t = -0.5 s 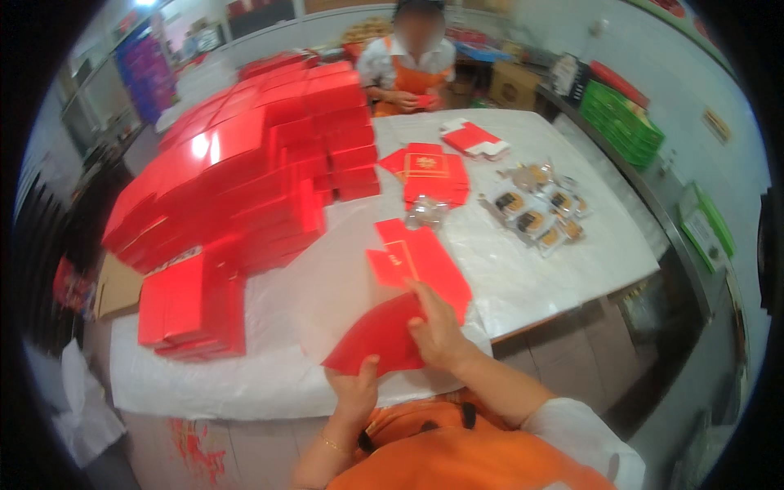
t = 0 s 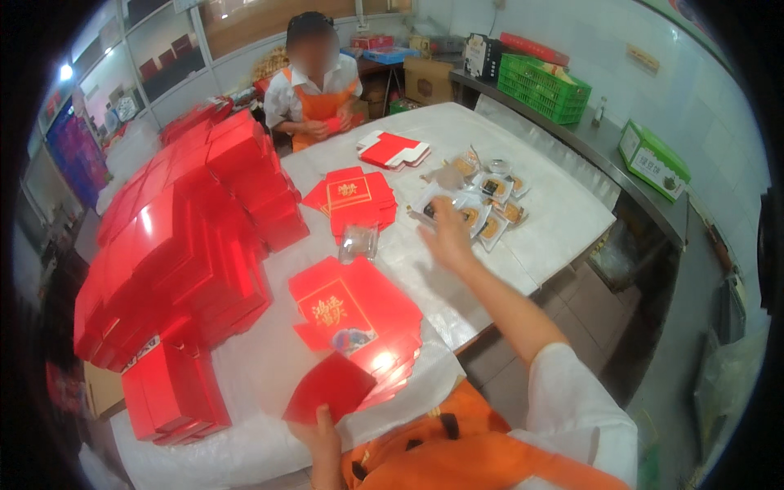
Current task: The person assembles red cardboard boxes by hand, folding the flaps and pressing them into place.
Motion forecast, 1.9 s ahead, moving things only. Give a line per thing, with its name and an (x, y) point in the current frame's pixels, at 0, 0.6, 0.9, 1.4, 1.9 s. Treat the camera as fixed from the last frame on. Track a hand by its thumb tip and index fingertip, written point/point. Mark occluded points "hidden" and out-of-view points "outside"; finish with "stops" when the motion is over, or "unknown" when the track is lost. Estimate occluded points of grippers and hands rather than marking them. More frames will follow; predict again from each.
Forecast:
open red cardboard box: (315, 375) (279, 399) (272, 403) (298, 387) (307, 398)
plastic-wrapped pastry with black label: (430, 208) (403, 237) (393, 238) (273, 295) (198, 434)
left hand: (322, 401)/(298, 389) (295, 428)/(273, 418) (292, 431)/(272, 423) (312, 421)/(279, 406) (313, 416)/(280, 399)
right hand: (425, 232)/(441, 201) (420, 239)/(423, 209) (400, 245)/(412, 214) (324, 281)/(319, 267) (266, 397)/(231, 386)

